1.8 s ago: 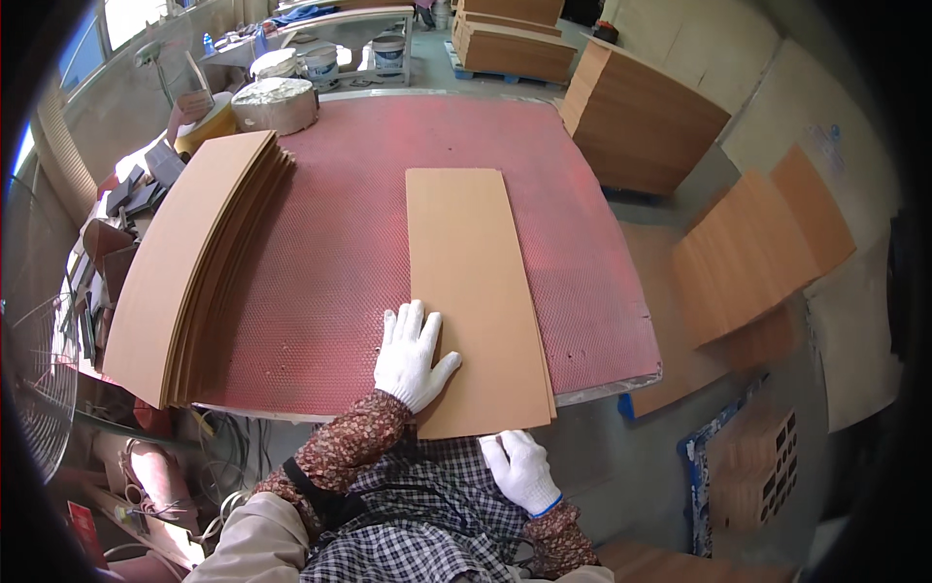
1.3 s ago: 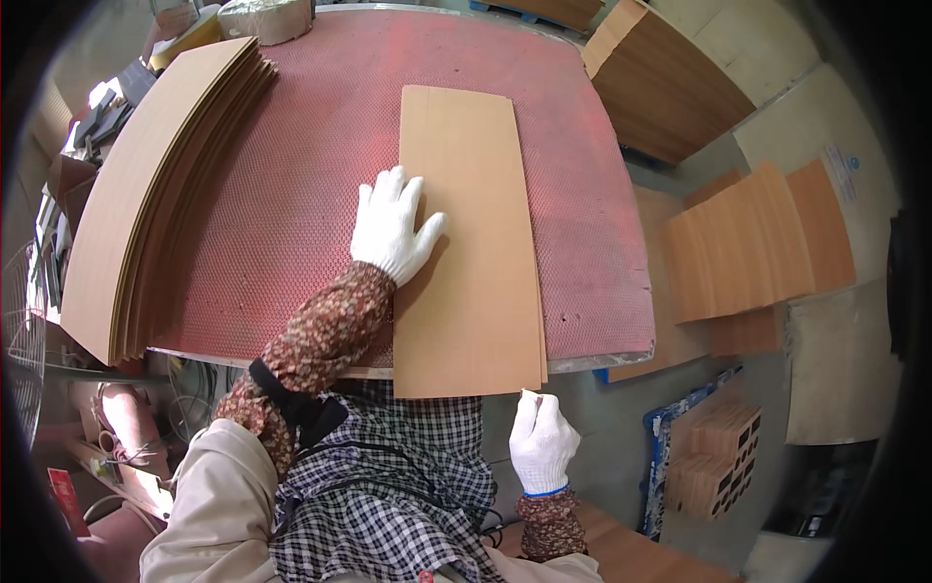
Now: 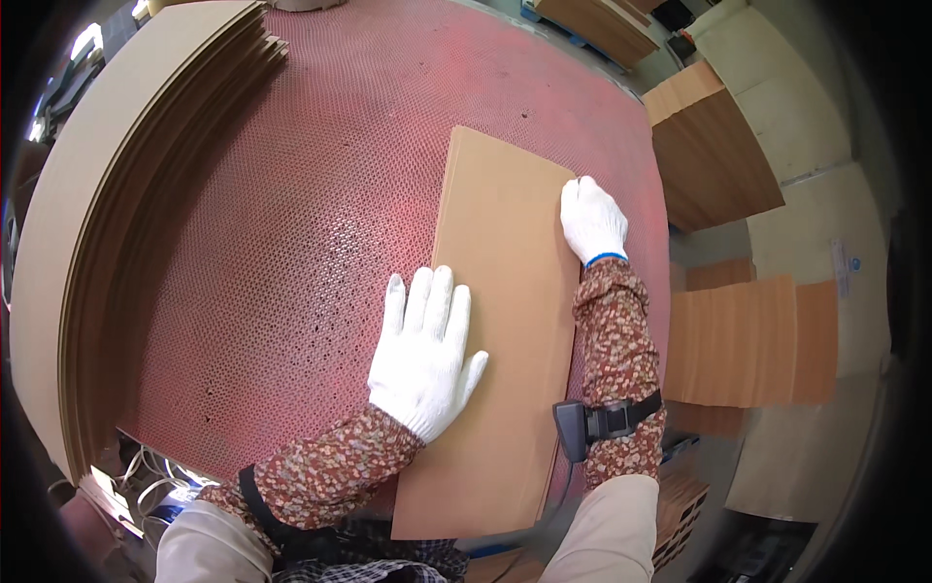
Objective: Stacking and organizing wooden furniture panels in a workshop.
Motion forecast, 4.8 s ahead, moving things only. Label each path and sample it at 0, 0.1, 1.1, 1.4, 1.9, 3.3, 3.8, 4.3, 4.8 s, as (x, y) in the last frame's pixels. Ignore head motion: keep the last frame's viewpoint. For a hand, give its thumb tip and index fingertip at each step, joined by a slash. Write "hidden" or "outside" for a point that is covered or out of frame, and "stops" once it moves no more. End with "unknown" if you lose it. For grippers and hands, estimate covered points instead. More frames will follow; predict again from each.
small folded piece of sandpaper: (575, 179) (575, 166) (530, 510) (495, 558) (500, 548) (552, 162) (526, 439) (480, 563) (476, 548)
left hand: (474, 357)/(456, 289) (474, 356)/(456, 288) (464, 370)/(440, 305) (470, 378)/(445, 318) (469, 374)/(446, 316) unknown
right hand: (572, 183)/(578, 196) (571, 171)/(578, 182) (521, 514)/(529, 521) (495, 555)/(500, 567) (492, 549)/(500, 561) (544, 170)/(556, 179) (515, 445)/(528, 449) (475, 558)/(480, 572) (472, 545)/(480, 562)

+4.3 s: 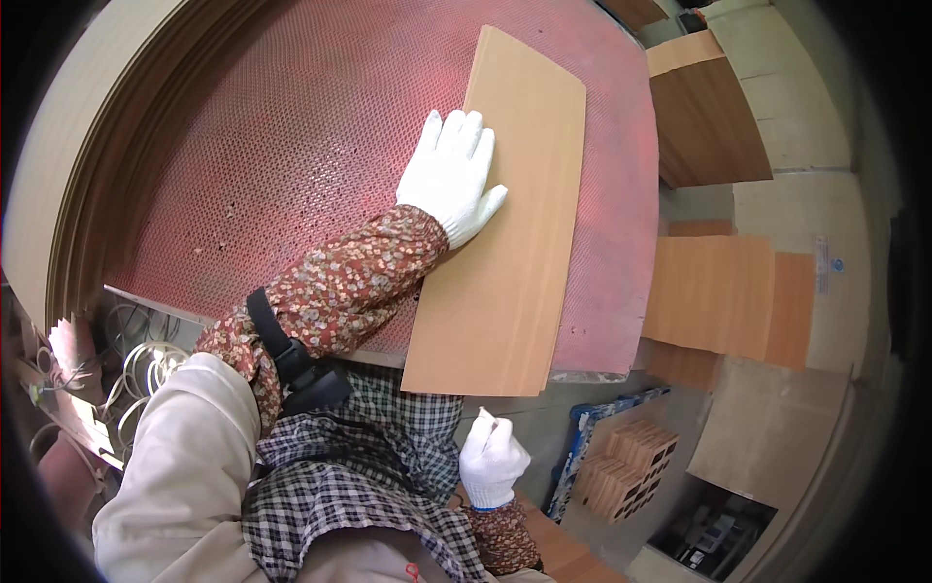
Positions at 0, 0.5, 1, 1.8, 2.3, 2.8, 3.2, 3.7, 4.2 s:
small folded piece of sandpaper: (486, 415) (488, 386) (546, 106) (555, 55) (527, 287) (479, 418) (472, 406) (531, 128) (535, 33)
left hand: (495, 185)/(480, 126) (494, 181)/(480, 123) (492, 172)/(478, 115) (495, 171)/(483, 113) (486, 173)/(488, 130) (472, 162)/(480, 136) (474, 158)/(482, 132) (471, 147)/(480, 117) (464, 144)/(473, 111)
right hand: (482, 409)/(486, 430) (484, 381)/(492, 405) (534, 106)/(543, 125) (545, 57)/(555, 70) (515, 291)/(525, 306) (470, 419)/(476, 436) (467, 401)/(475, 423) (524, 128)/(531, 147) (526, 37)/(532, 46)

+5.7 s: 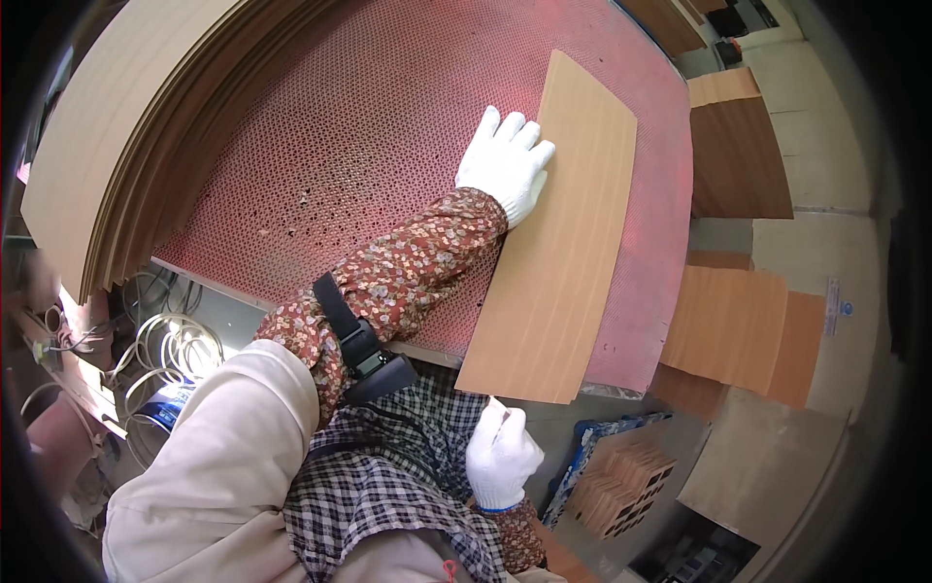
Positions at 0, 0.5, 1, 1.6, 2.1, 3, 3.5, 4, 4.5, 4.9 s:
light brown wooden panel: (565, 227) (565, 227) (565, 227) (565, 227) (565, 227) (565, 227) (558, 232) (551, 228) (488, 154) (241, 45)
small folded piece of sandpaper: (498, 407) (517, 364) (591, 97) (591, 51) (565, 193) (613, 423) (617, 424) (594, 448) (562, 508) outside
left hand: (538, 171)/(545, 150) (544, 166)/(554, 143) (544, 150)/(553, 123) (541, 154)/(549, 125) (541, 157)/(548, 136) (553, 309)/(567, 279) (517, 414)/(513, 363) (540, 429)/(513, 390) (307, 575)/(330, 454) unknown
right hand: (493, 407)/(495, 420) (508, 359)/(516, 382) (583, 94)/(589, 115) (586, 50)/(591, 64) (558, 198)/(565, 213) (613, 423)/(610, 428) (619, 425)/(613, 424) (609, 444)/(585, 446) (573, 517)/(551, 486) outside/(269, 536)

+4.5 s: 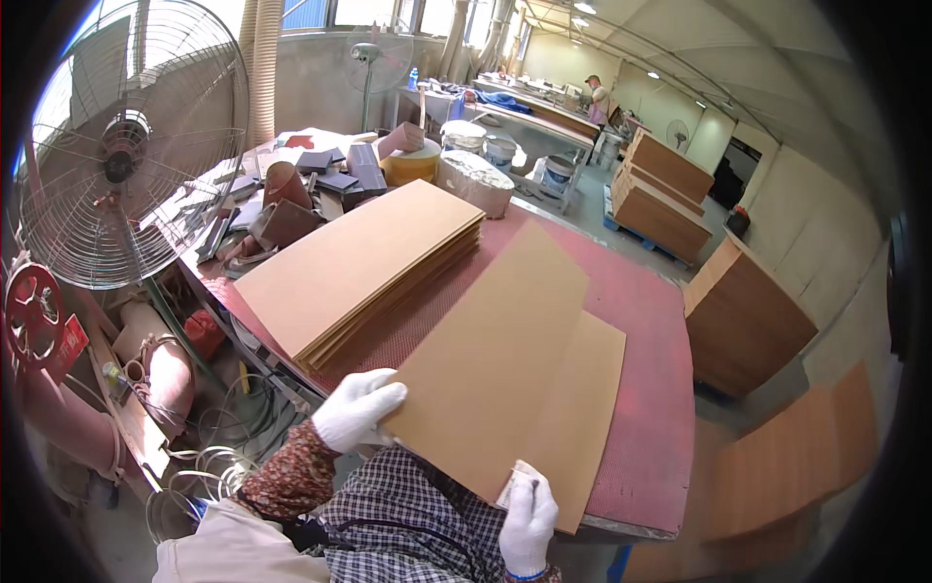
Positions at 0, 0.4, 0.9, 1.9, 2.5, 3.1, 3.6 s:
light brown wooden panel: (495, 357) (375, 295) (349, 274) (362, 249) stops
light brown wooden panel: (585, 415) (585, 415) (585, 415) (585, 415) (565, 407) stops
small folded piece of sandpaper: (518, 481) (372, 424) (315, 399) (388, 415) (547, 513) (604, 489) (592, 480)
left hand: (399, 388)/(412, 388) (261, 322)/(272, 328) (226, 281)/(217, 274) (244, 332)/(248, 337) (505, 495)/(528, 466) (558, 382)/(554, 362) (561, 361)/(558, 339)
right hand: (522, 479)/(511, 470) (369, 417)/(391, 386) (308, 390)/(312, 383) (392, 422)/(388, 422) (551, 503)/(545, 517) (601, 488)/(603, 497) (588, 479)/(593, 487)

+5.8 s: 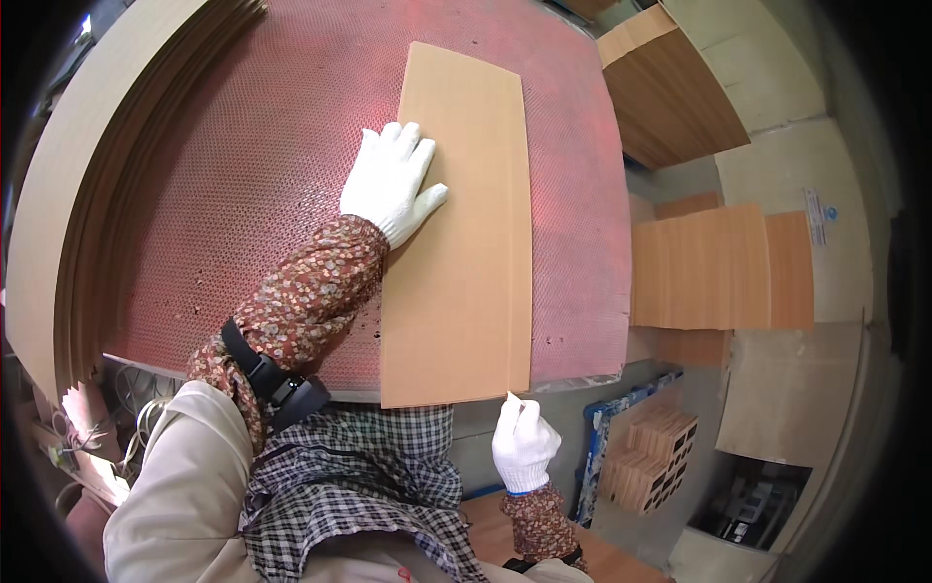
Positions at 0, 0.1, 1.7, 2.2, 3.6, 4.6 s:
small folded piece of sandpaper: (514, 399) (508, 402) (493, 33) (497, 124) (470, 309) (474, 24)
left hand: (433, 186)/(424, 142) (431, 189)/(423, 147) (433, 168)/(420, 114) (427, 171)/(414, 120) (426, 176)/(412, 131) (427, 164)/(414, 112)
right hand: (504, 396)/(513, 410) (501, 402)/(510, 416) (486, 35)/(493, 44) (487, 125)/(499, 139) (461, 310)/(474, 329) (468, 28)/(479, 38)

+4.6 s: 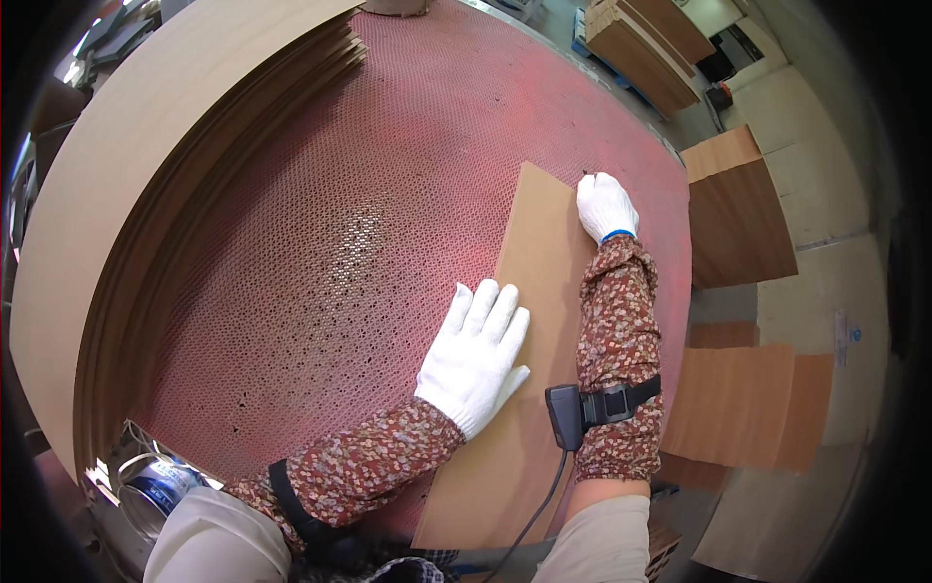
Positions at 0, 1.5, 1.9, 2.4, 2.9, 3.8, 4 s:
small folded piece of sandpaper: (590, 175) (485, 567) (517, 507) (586, 244) (586, 181) (491, 557) (482, 569)
left hand: (520, 371)/(521, 310) (501, 376)/(499, 346) (507, 372)/(508, 352) (509, 368)/(516, 342) (503, 359)/(511, 327) (506, 382)/(508, 356) (503, 385)/(504, 359)
right hand: (584, 181)/(588, 189) (479, 565)/(483, 580) (508, 510)/(515, 524) (580, 248)/(581, 257) (578, 189)/(582, 194) (483, 557)/(488, 570) (476, 568)/(478, 577)

